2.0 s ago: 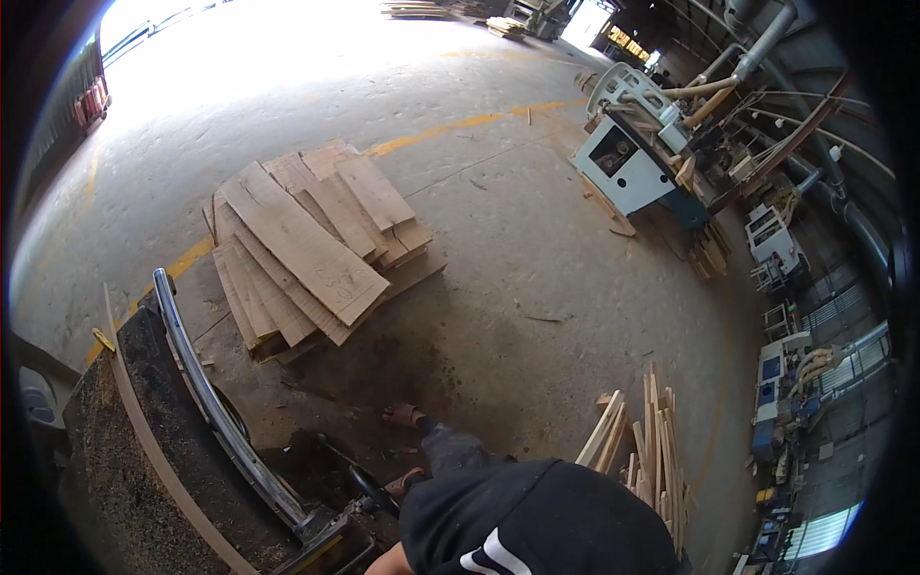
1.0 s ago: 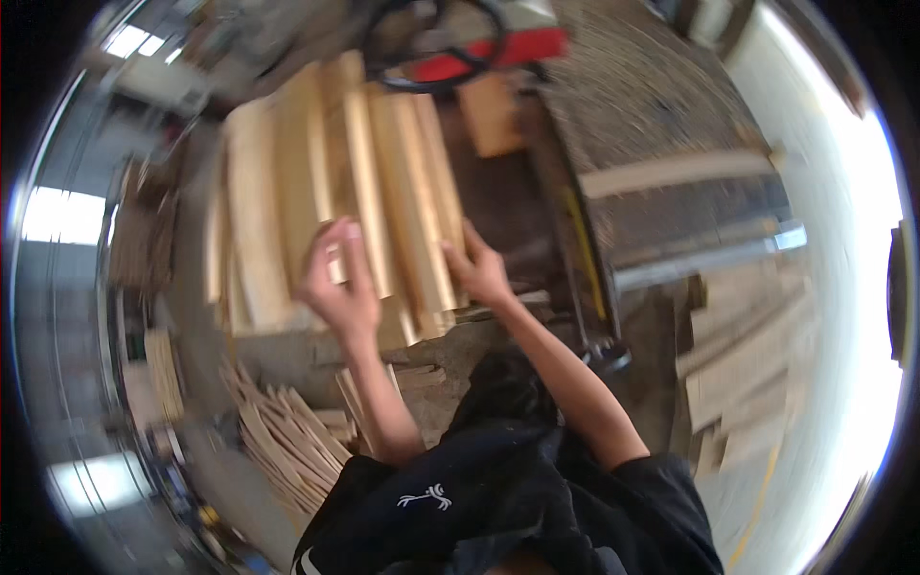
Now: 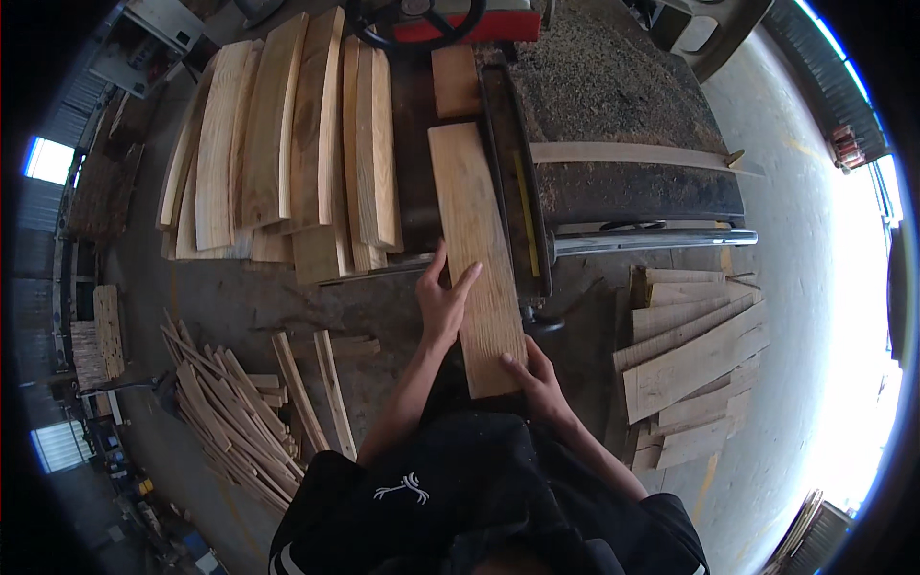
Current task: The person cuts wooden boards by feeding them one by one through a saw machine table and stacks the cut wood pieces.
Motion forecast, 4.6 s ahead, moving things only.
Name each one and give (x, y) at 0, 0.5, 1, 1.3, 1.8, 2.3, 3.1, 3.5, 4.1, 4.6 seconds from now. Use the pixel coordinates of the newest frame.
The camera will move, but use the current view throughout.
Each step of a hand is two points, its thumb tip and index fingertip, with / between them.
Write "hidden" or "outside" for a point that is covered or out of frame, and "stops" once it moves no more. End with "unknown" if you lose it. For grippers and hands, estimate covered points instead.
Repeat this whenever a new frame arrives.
medium-width pine board with striped grain: (476, 252) (483, 225) (479, 214) (479, 163) (434, 95) (447, 86) (473, 74) (473, 74) hidden hidden
wide pine board with swirling grain: (375, 147) (375, 147) (375, 147) (375, 147) (375, 147) (376, 135) (439, 269) (455, 270) (457, 223) (485, 235)
left hand: (476, 262)/(449, 236) (473, 189)/(460, 182) (422, 187)/(477, 185) (472, 182)/(443, 162) (466, 121)/(428, 106) (380, 174)/(343, 145) (401, 316)/(397, 286) (417, 319)/(426, 305) (483, 312)/(458, 270) (497, 375)/(445, 275)
right hand: (505, 355)/(501, 338) (489, 286)/(496, 273) (466, 325)/(495, 286) (479, 287)/(477, 281) (466, 201)/(448, 221) (465, 149)/(449, 166) (477, 323)/(478, 289) (491, 321)/(503, 286) (465, 289)/(440, 292) (483, 305)/(452, 299)

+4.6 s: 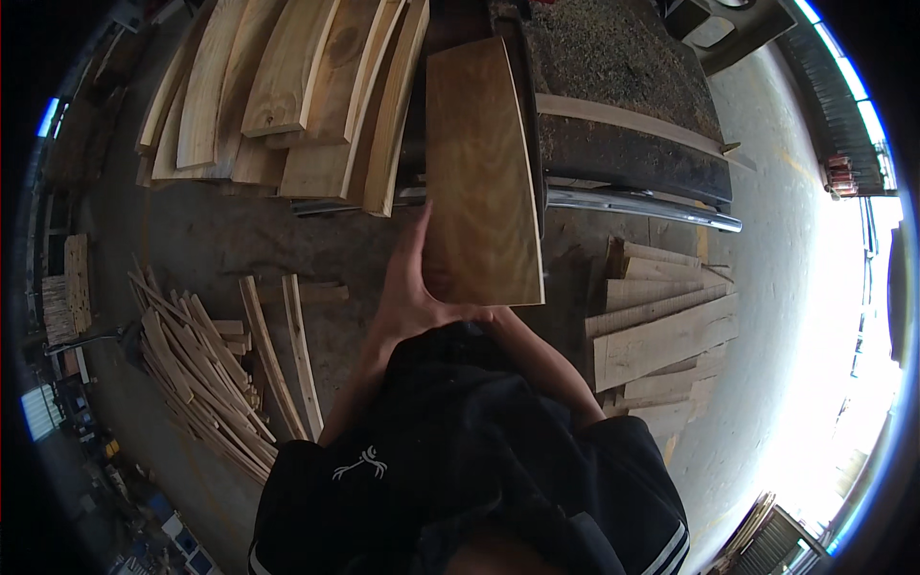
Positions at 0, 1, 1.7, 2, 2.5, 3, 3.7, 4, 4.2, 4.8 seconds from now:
wide pine board with swirling grain: (483, 172) (457, 160) (436, 177) (449, 170) (458, 172) (463, 181) (588, 160) (610, 140) (620, 124) (618, 117)
narrow yellowish pine board: (392, 115) (392, 115) (392, 115) (392, 115) (392, 115) (389, 99) (434, 124) (434, 128) (434, 128) (454, 127)
left hand: (488, 311)/(442, 203) (454, 305)/(428, 217) (463, 291)/(438, 218) (509, 279)/(520, 215) (451, 308)/(407, 239) (398, 210)/(393, 215) (423, 213)/(452, 215) (450, 235)/(392, 213) (461, 233)/(405, 202) (434, 233)/(418, 219)
right hand: (471, 246)/(439, 238) (456, 245)/(425, 232) (468, 300)/(458, 274) (502, 315)/(498, 287) (496, 289)/(466, 276) (506, 309)/(486, 300) (603, 296)/(591, 284) (632, 230)/(625, 217) (644, 205)/(634, 193) (635, 192)/(628, 179)

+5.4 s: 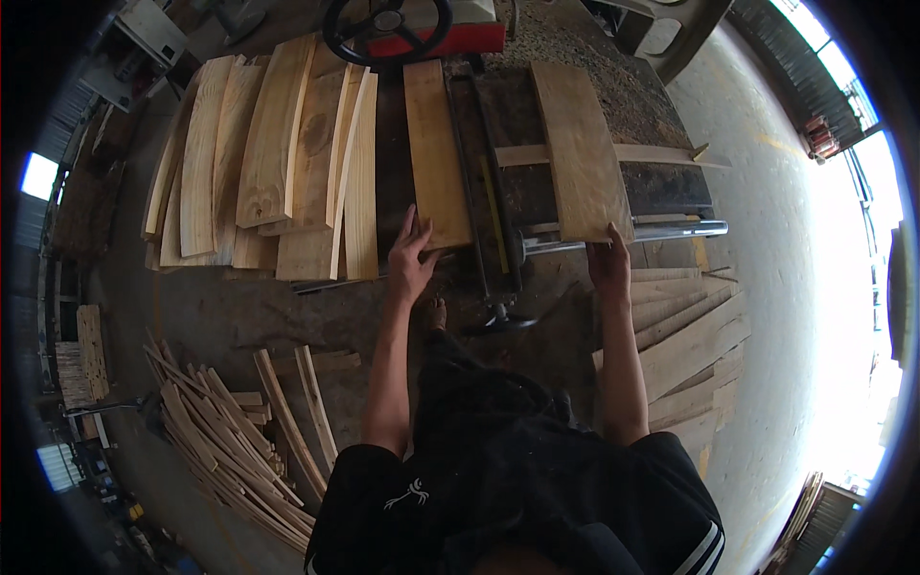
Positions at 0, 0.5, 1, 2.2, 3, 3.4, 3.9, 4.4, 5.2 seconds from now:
wide pine board with swirling grain: (582, 149) (573, 139) (572, 153) (454, 233) (414, 117) (408, 83) stops
narrow yellowish pine board: (437, 152) (424, 109) (423, 92) (428, 72) hidden hidden hidden hidden hidden
narrow pale straight-grained board: (362, 184) (362, 184) (362, 184) (362, 184) (362, 184) (362, 184) (362, 184) (383, 180) (433, 219)
left hand: (437, 251)/(432, 218) (437, 190)/(429, 159) (444, 152)/(426, 130) (411, 228)/(418, 237) (466, 198)/(423, 184) (423, 249)/(417, 218) (389, 314)/(360, 295) (392, 288)/(398, 285) (457, 260)/(434, 256)
right hand: (611, 225)/(603, 215) (625, 242)/(611, 231) (595, 240)/(589, 231) (463, 336)/(479, 296) (456, 277)/(439, 299) (444, 192)/(426, 214) (450, 143)/(431, 154) (373, 252)/(413, 213) (454, 331)/(438, 322)

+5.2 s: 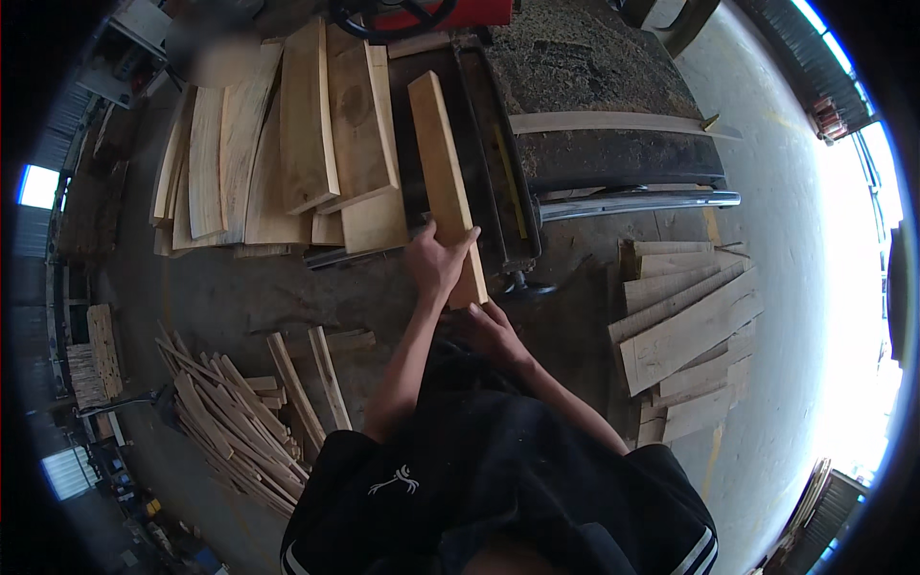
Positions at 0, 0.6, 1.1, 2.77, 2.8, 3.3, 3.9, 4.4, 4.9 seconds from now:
narrow pale straight-grained board: (447, 187) (458, 135) (439, 93) (434, 39) (434, 39) hidden hidden hidden hidden
pine board with gray staining: (375, 220) (375, 220) (375, 220) (429, 181) (430, 179) (439, 135) (434, 166) (417, 36) (422, 165)
left hand: (473, 227)/(450, 224) (519, 174)/(456, 157) (432, 163)/(389, 138) (353, 172)/(335, 139) (353, 171)/(333, 139) (350, 181)/(328, 147) (375, 181)/(340, 139) (427, 128)/(410, 106) (405, 128)/(407, 136)
right hand: (472, 299)/(454, 291) (471, 232)/(459, 250) (458, 148)/(451, 162) (445, 296)/(439, 246) (441, 290)/(436, 246) (428, 232)/(434, 193) (467, 292)/(491, 223) (518, 216)/(555, 139) (419, 281)/(449, 203)

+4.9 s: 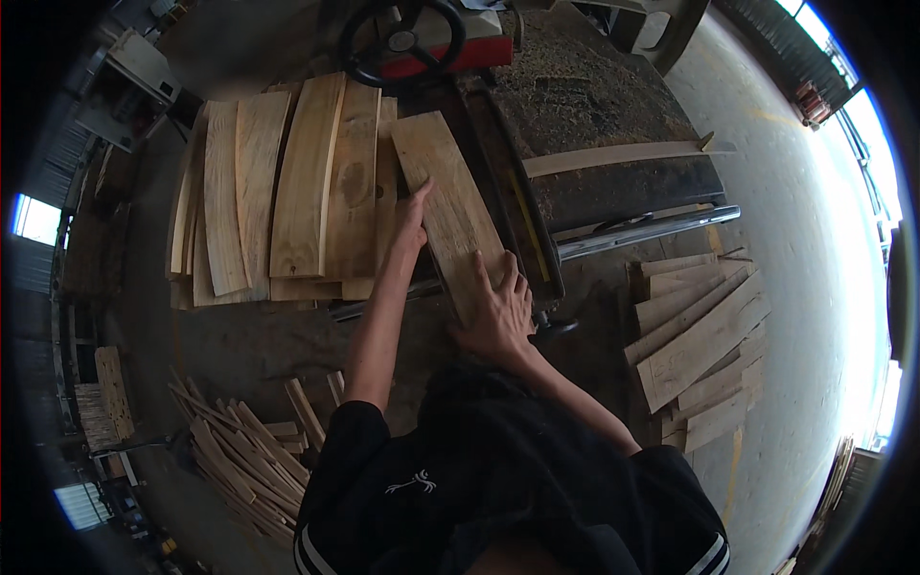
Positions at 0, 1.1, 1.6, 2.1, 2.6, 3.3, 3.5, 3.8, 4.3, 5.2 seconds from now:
pine board with gray staining: (454, 213) (444, 124) (444, 104) (444, 104) hidden hidden hidden hidden hidden hidden
thick pine board with an orange face: (305, 175) (308, 179) (398, 234) (460, 258) (441, 230) (510, 240) (523, 250) (504, 246) (476, 195) (457, 129)
wide board with a large dark knot: (352, 180) (352, 180) (352, 180) (352, 180) (352, 180) (352, 180) (352, 180) (352, 180) (352, 180) (370, 207)
left hand: (431, 174)/(429, 180) (301, 231)/(316, 216) (378, 308)/(419, 277) (424, 321)/(446, 309) (436, 276)/(481, 268) (460, 295)/(458, 281) (465, 271)/(450, 229) (485, 272)/(478, 254) (476, 211)/(468, 201) (387, 246)/(347, 226)
right hand: (455, 325)/(481, 249) (437, 149)/(450, 135) (423, 203)/(428, 187) (437, 304)/(488, 234) (476, 351)/(481, 284) (533, 329)/(533, 315) (575, 327)/(565, 321) (547, 344)/(536, 340) (498, 289)/(491, 301) (468, 166)/(461, 184)

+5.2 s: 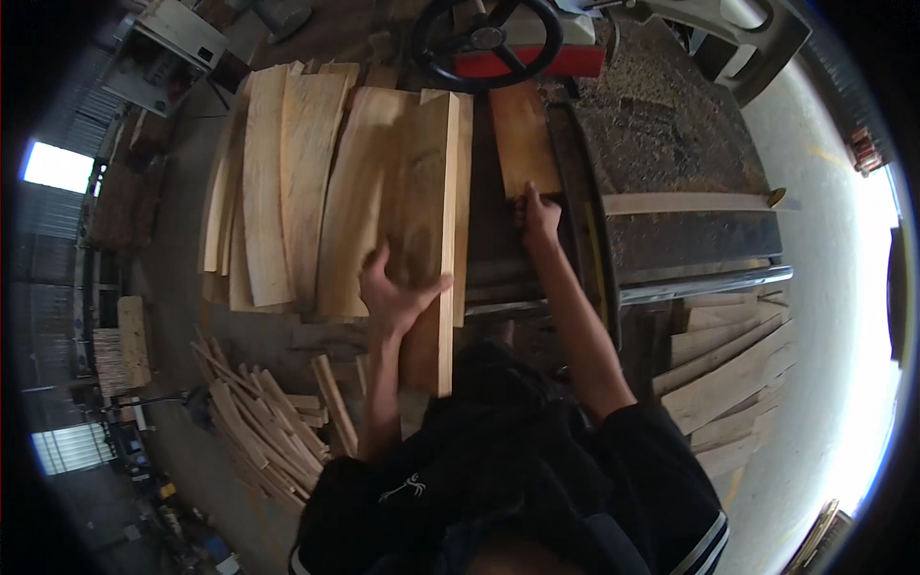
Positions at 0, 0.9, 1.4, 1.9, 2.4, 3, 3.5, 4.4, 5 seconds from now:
thick pine board with an orange face: (523, 137) (513, 104) (513, 104) (513, 104) hidden hidden hidden hidden hidden
wide board with a large dark knot: (427, 237) (519, 325) (542, 296) (534, 253) (528, 209) (518, 172) (513, 140) (500, 98) (500, 98)
yellow pine board with a small round knot: (463, 201) (463, 201) (463, 201) (463, 201) (444, 196) (438, 252) (453, 308) (522, 335) (535, 228)
left hand: (440, 272)/(395, 240) (512, 319)/(492, 298) (526, 317)/(511, 285) (512, 273)/(522, 255) (487, 266)/(454, 227) (411, 313)/(440, 290) (422, 361)/(447, 336) (478, 374)/(486, 354) (532, 274)/(513, 245)
right hand: (530, 179)/(521, 197) (526, 428)/(559, 371) (553, 390)/(547, 381) (531, 359)/(519, 368) (533, 318)/(520, 341) (527, 253)/(520, 279) (512, 190)/(505, 208) (532, 400)/(557, 353) (544, 329)/(537, 339)

